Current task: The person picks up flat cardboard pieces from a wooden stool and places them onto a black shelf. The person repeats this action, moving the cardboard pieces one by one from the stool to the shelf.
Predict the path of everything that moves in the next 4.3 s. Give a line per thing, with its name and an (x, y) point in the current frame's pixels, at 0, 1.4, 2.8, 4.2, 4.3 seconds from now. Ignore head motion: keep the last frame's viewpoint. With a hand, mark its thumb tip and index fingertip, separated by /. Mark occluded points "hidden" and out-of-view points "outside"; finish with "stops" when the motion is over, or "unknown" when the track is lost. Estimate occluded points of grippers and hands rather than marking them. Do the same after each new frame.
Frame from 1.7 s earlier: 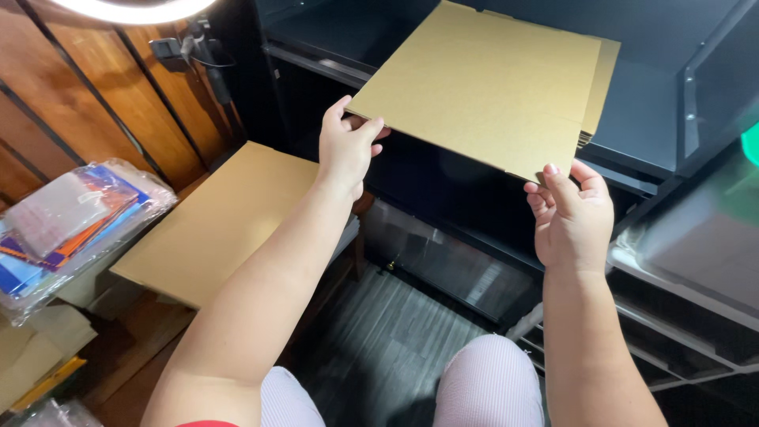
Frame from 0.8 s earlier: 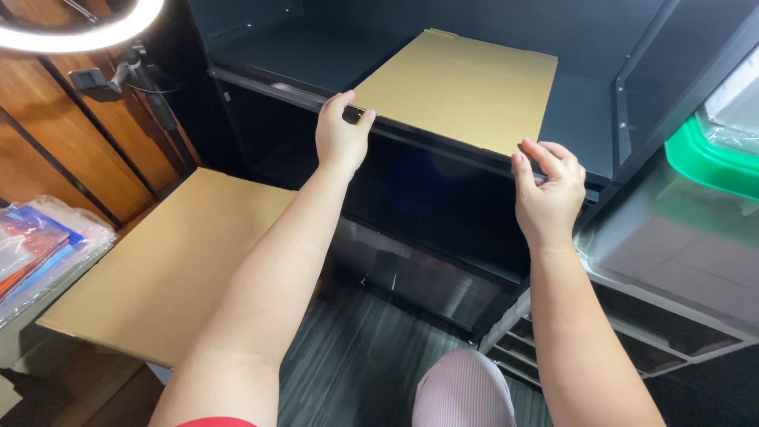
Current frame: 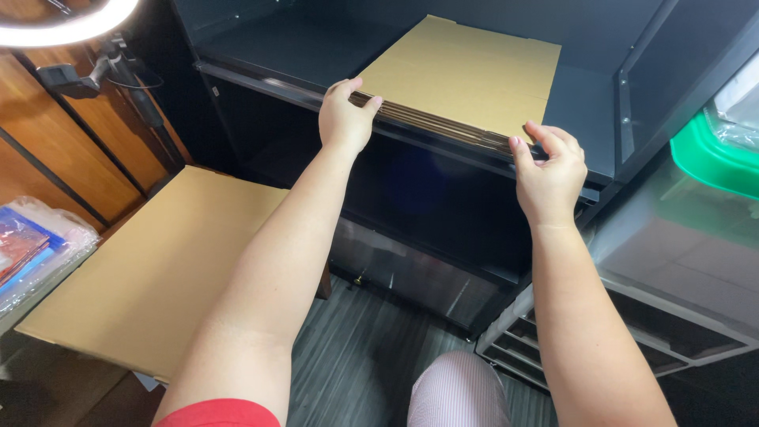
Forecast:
flat brown cardboard piece: (463, 74) (362, 108) stops
flat brown cardboard piece: (160, 268) (160, 268) (163, 279) (170, 279) (173, 279)
left hand: (378, 98)/(359, 83) (35, 360)/(13, 358) (52, 330)/(14, 333) (62, 320)/(19, 323) (64, 317)/(21, 321)
right hand: (516, 142)/(530, 124) (247, 336)/(253, 319) (217, 352)/(254, 321) (211, 348)/(247, 319) (216, 346)/(247, 318)

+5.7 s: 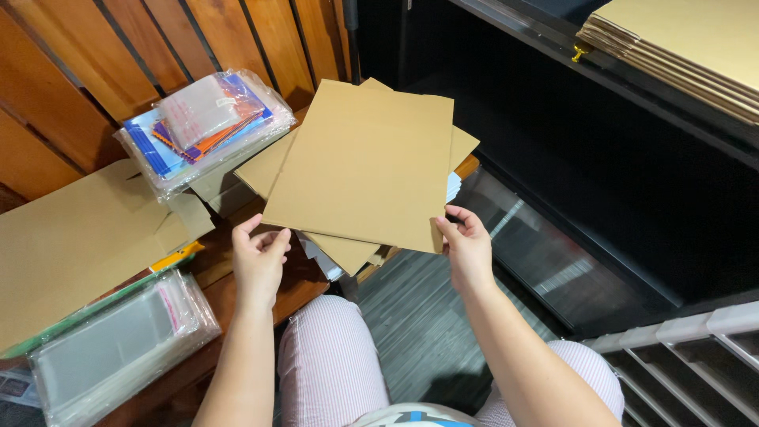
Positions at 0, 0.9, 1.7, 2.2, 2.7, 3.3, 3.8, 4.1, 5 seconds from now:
flat brown cardboard piece: (365, 163) (363, 162) (363, 160) (363, 160) (369, 158) (422, 96) (634, 25) outside outside
left hand: (288, 232)/(260, 221) (282, 228)/(269, 229) (296, 224)/(275, 205) (295, 224)/(273, 205) (293, 220)/(272, 203) (316, 189)/(286, 159) (428, 104)/(400, 72) (527, 76)/(488, 46) (614, 46)/(583, 15)
right hand: (438, 217)/(447, 208) (442, 218)/(453, 199) (439, 220)/(452, 199) (442, 228)/(451, 211) (450, 220)/(454, 204) (523, 182)/(531, 159) (701, 155)/(718, 133) outside outside

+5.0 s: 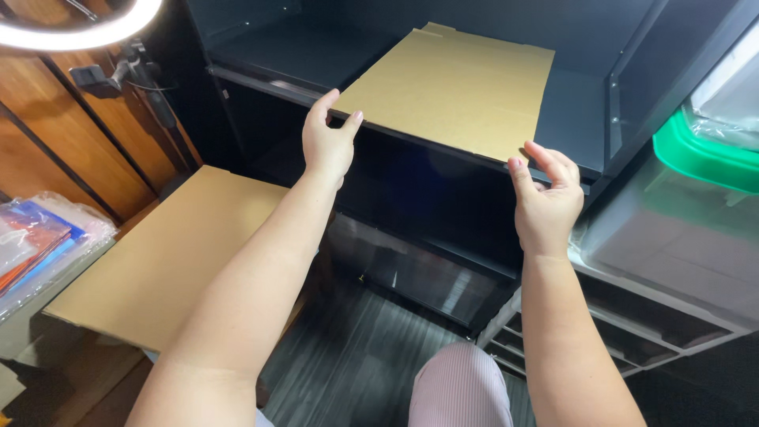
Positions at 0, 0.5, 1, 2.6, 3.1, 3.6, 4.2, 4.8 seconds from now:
flat brown cardboard piece: (451, 88) (461, 76) (466, 73) (213, 146) stops
left hand: (359, 112)/(333, 93) (379, 97)/(364, 87) (381, 90)/(371, 80) (91, 354)/(69, 346) (41, 352)/(49, 352) (57, 309)/(35, 312) (73, 312)/(48, 308) (83, 335)/(60, 341)
right hand: (513, 159)/(533, 142) (519, 138)/(533, 124) (517, 133)/(526, 122) (396, 410)/outside (245, 356)/(245, 376) (213, 353)/(248, 330) (217, 355)/(248, 327) (267, 319)/(275, 297)

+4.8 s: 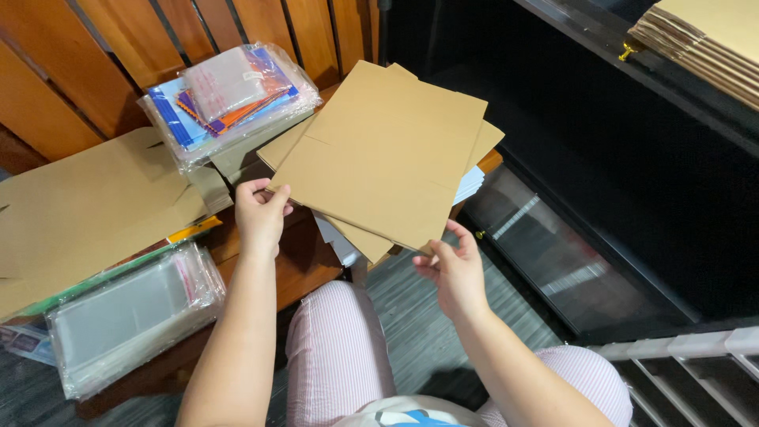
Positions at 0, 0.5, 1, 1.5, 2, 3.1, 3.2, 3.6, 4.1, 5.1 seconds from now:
flat brown cardboard piece: (384, 152) (391, 147) (392, 145) (390, 145) (391, 144) (392, 143) (393, 142) (393, 142) (394, 143) (400, 144)
left hand: (286, 186)/(268, 183) (307, 200)/(290, 203) (310, 204)/(294, 206) (326, 202)/(308, 181) (321, 197)/(308, 182) (323, 195)/(309, 181) (323, 196)/(309, 180) (323, 196)/(309, 180) (323, 196)/(309, 180) (322, 196)/(302, 180)
right hand: (433, 240)/(443, 223) (462, 223)/(476, 211) (465, 213)/(480, 200) (449, 211)/(464, 190) (449, 210)/(459, 194) (448, 212)/(458, 197) (449, 212)/(458, 197) (449, 212)/(457, 196) (449, 211)/(458, 196) (477, 204)/(477, 190)

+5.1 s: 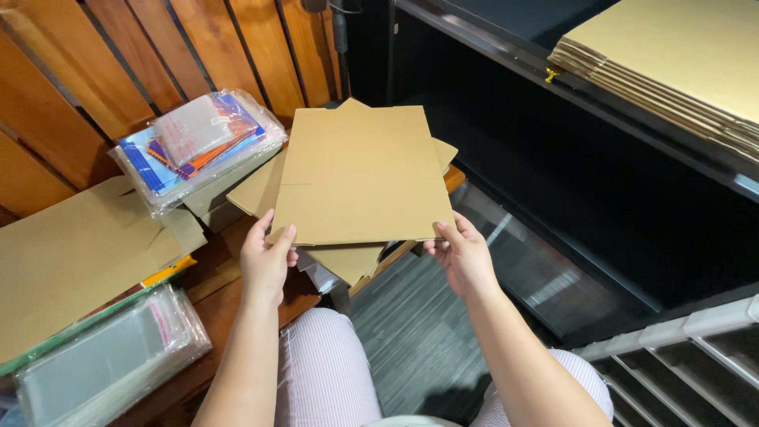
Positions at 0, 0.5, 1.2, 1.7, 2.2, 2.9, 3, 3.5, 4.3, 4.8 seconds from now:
flat brown cardboard piece: (361, 173) (394, 134) (621, 46) (752, 69) (758, 62) outside outside outside (600, 53) (600, 53)
left hand: (291, 227)/(271, 214) (310, 210)/(276, 182) (456, 103)/(421, 69) (547, 79)/(512, 51) (578, 67)/(539, 44) (603, 50)/(567, 31) (605, 49)/(570, 29) (607, 48)/(568, 29) (359, 214)/(332, 190) (242, 224)/(225, 220)
right hand: (438, 222)/(438, 208) (487, 199)/(486, 180) (685, 171)/(698, 151) outside outside outside outside outside (468, 232)/(469, 226) (379, 263)/(394, 242)

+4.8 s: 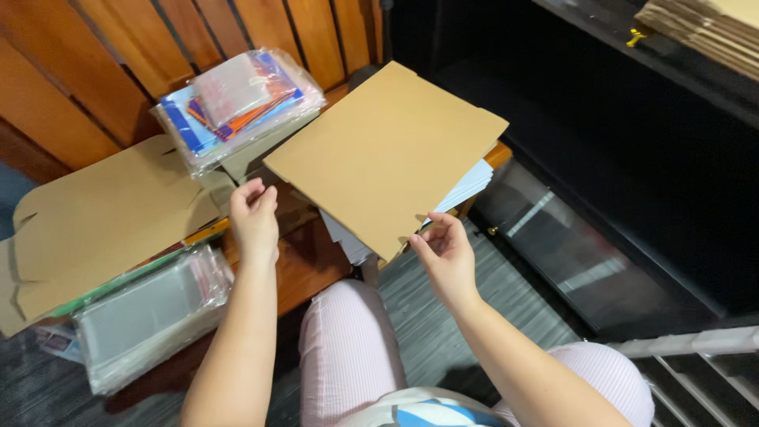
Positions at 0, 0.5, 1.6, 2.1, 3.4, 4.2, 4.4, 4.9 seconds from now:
left hand: (275, 188)/(259, 182) (285, 164)/(262, 158) (301, 165)/(265, 158) (301, 164)/(265, 157) (300, 165)/(263, 156) (289, 177)/(269, 169) (293, 190)/(272, 181) (305, 216)/(284, 205)
right hand: (412, 237)/(430, 216) (394, 245)/(415, 214) (400, 237)/(413, 219) (398, 238)/(412, 220) (398, 235)/(411, 218) (418, 230)/(429, 213) (430, 226)/(442, 207) (449, 214)/(462, 195)

